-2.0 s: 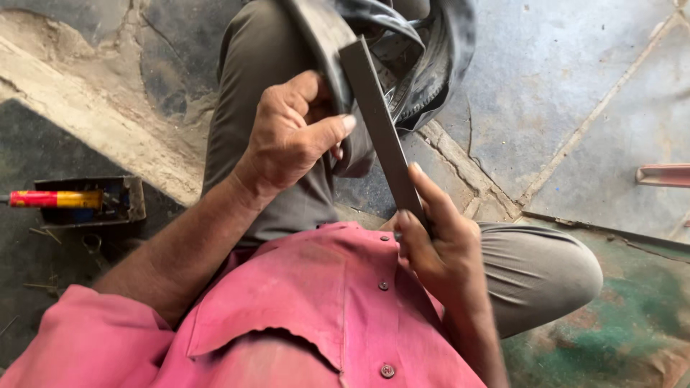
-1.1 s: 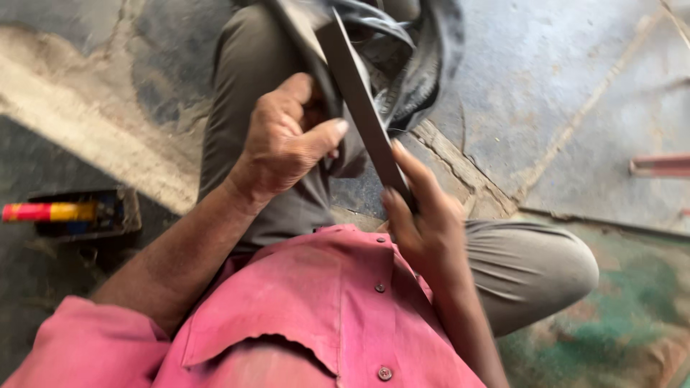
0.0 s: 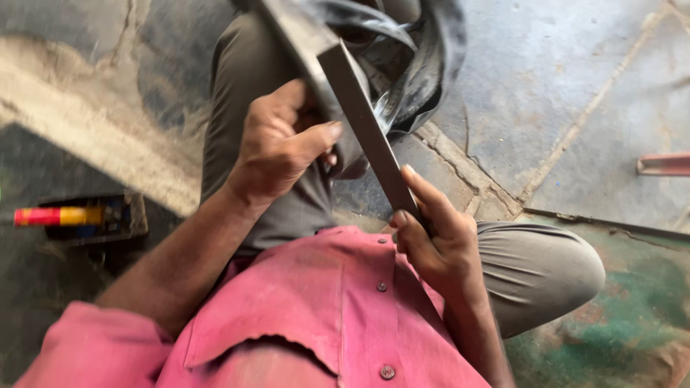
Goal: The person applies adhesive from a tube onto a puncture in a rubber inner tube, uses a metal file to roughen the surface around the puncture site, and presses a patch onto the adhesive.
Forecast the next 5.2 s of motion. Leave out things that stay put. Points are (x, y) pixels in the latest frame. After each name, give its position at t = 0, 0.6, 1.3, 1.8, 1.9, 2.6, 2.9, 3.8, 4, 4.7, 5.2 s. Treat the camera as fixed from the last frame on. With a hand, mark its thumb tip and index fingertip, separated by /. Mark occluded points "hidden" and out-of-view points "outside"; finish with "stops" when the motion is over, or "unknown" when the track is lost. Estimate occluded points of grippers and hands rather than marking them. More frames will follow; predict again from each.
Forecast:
flat metal file: (371, 138) (355, 99) (409, 109) (443, 126) (446, 123) (418, 109) (409, 111) (400, 116) (399, 113) (380, 110) (355, 152)
grey-black rubber inner tube: (315, 65) (316, 73) (325, 88) (335, 86) (337, 86) (336, 85) (337, 85) (338, 85) (337, 85) (337, 83) (347, 91)
left hand: (337, 127)/(340, 112) (334, 128)/(331, 117) (318, 137)/(324, 111) (330, 137)/(329, 117) (332, 137)/(331, 115) (332, 138)/(333, 117) (334, 137)/(333, 116) (335, 135)/(332, 115) (334, 134)/(331, 113) (334, 130)/(333, 114) (336, 132)/(334, 120)
right hand: (396, 209)/(404, 162) (385, 187)/(394, 137) (415, 167)/(422, 129) (438, 162)/(429, 136) (436, 163)/(429, 134) (413, 178)/(408, 133) (401, 181)/(403, 137) (403, 175)/(398, 141) (407, 177)/(398, 143) (388, 189)/(398, 140) (378, 210)/(385, 147)

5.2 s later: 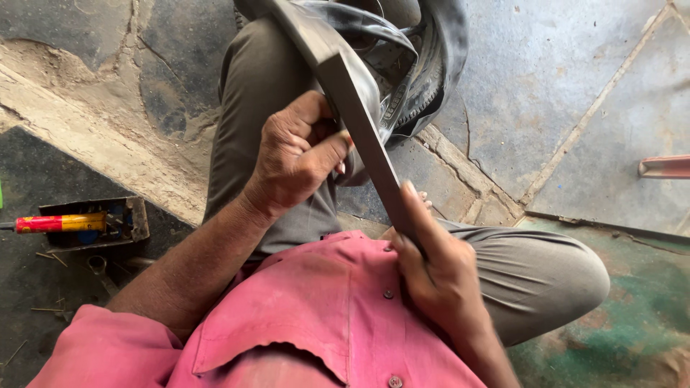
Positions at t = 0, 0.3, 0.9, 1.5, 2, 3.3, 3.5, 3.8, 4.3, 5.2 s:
flat metal file: (372, 154) (391, 108) (358, 132) (353, 139) (349, 134) (347, 53) (344, 54) (344, 52) (372, 51) (373, 54)
grey-black rubber inner tube: (364, 92) (344, 80) (301, 72) (299, 68) (298, 76) (296, 49) (295, 53) (295, 52) (326, 64) (330, 66)
left hand: (352, 133)/(351, 121) (343, 126)/(340, 112) (225, 27)/(204, 38) (259, 14)/(259, 11) (261, 9)/outside outside (256, 11)/(224, 38) outside/(240, 34) (290, 9)/(275, 61) (331, 121)/(335, 75)
right hand: (393, 214)/(403, 150) (404, 197)/(420, 141) (369, 200)/(372, 158) (362, 202)/(367, 163) (359, 194)/(362, 154) (327, 109)/(332, 98) (324, 111)/(329, 100) (326, 114)/(331, 101) (348, 114)/(353, 99) (355, 120)/(360, 104)

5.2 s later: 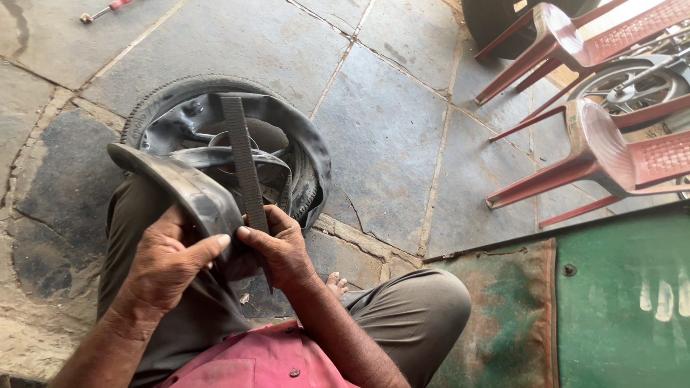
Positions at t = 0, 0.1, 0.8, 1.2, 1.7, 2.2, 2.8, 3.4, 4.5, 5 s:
flat metal file: (247, 181) (252, 182) (307, 183) (264, 207) (266, 217) (264, 232) (243, 198) (254, 233) (254, 200) (252, 234)
grey-black rubber inner tube: (212, 199) (216, 200) (211, 203) (214, 199) (214, 204) (201, 199) (212, 204) (198, 207) (221, 202) (205, 202)
left hand: (222, 238)/(218, 204) (223, 240)/(217, 202) (223, 237)/(211, 197) (230, 237)/(219, 213) (228, 238)/(219, 219) (236, 236)/(227, 218) (234, 240)/(224, 227) (229, 240)/(222, 221) (237, 240)/(227, 217) (234, 243)/(228, 216)
right hand: (245, 231)/(247, 218) (247, 232)/(249, 219) (312, 230)/(304, 216) (304, 278)/(301, 234) (293, 274)/(289, 229) (288, 275)/(283, 230) (282, 264)/(279, 222) (280, 273)/(273, 230) (287, 261)/(283, 220) (283, 271)/(276, 228)

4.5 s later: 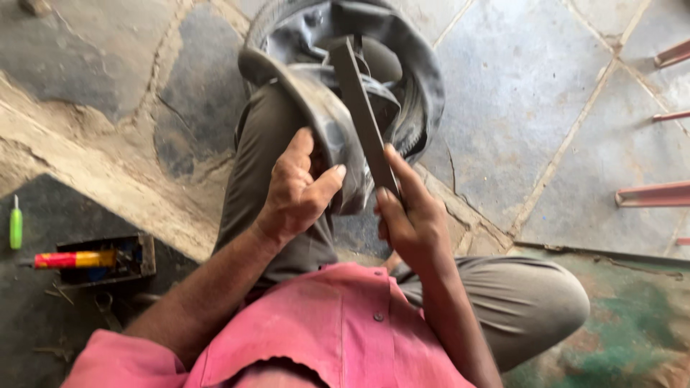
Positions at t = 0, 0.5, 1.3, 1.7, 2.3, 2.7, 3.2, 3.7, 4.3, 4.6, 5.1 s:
flat metal file: (367, 129) (358, 166) (386, 145) (395, 153) (395, 149) (391, 145) (392, 142) (287, 143) (227, 161) (190, 161) (181, 251)
grey-black rubber inner tube: (336, 124) (321, 119) (333, 127) (310, 119) (308, 115) (308, 115) (310, 133) (316, 121) (330, 125) stops
left hand: (341, 170)/(337, 142) (338, 171)/(338, 140) (329, 172)/(332, 142) (304, 152)/(274, 142) (340, 200)/(325, 146) (286, 148)/(271, 159) (284, 125)/(269, 131) (284, 123)/(275, 137) (203, 90)/(220, 116) (174, 106)/(183, 116) (197, 226)/(187, 228)
right hand: (385, 205)/(391, 160) (379, 214)/(382, 167) (394, 193)/(399, 157) (397, 189)/(402, 159) (398, 188)/(404, 157) (396, 188)/(402, 157) (395, 191)/(395, 161) (331, 202)/(331, 151) (389, 169)/(383, 150) (415, 164)/(411, 151) (442, 158)/(440, 147)

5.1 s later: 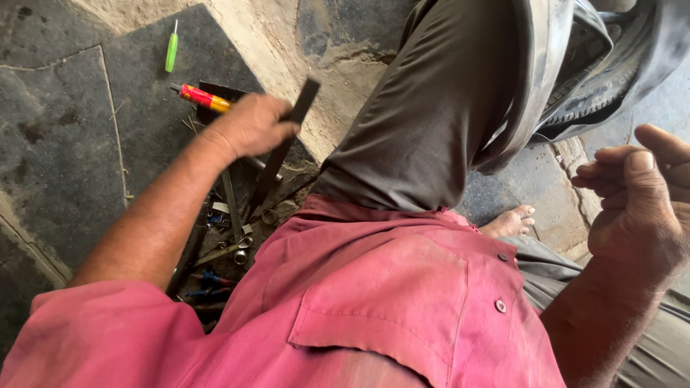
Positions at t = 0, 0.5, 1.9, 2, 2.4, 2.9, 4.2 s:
flat metal file: (281, 145) (279, 175) (262, 184) (262, 184) (262, 184) (262, 184) hidden
red and yellow adhesive tube: (210, 101) (210, 101) (244, 110) (239, 111) outside outside outside
small black tube cap: (175, 87) (175, 87) hidden hidden hidden hidden (571, 12)
left hand: (301, 126)/(290, 124) (296, 169)/(290, 161) (196, 107)/(204, 103) (193, 106)/(198, 101) (233, 23)/outside (601, 86)/outside (574, 16)/outside
right hand: (637, 165)/(640, 148) (613, 165)/(615, 151) (578, 161)/(577, 139) (578, 161)/(577, 139) (592, 150)/(590, 128) outside/(673, 49) (686, 106)/(680, 75)

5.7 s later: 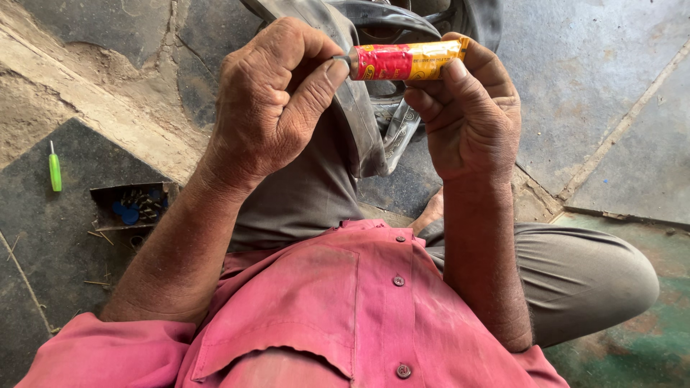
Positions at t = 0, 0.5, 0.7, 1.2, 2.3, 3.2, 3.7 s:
small black tube cap: (342, 64) (348, 61) (344, 61) (341, 59) (302, 44) stops
left hand: (338, 64)/(325, 70) (336, 47)/(325, 64) (336, 64)/(335, 45) (336, 46)/(327, 75) (283, 35)/(297, 63) (285, 34)/(299, 60) (287, 32)/(302, 65)
right hand: (460, 68)/(452, 37) (455, 67)/(445, 44) (455, 67)/(445, 45) (455, 67)/(445, 45) (460, 64)/(466, 40) (450, 65)/(458, 48) (447, 58)/(459, 34)

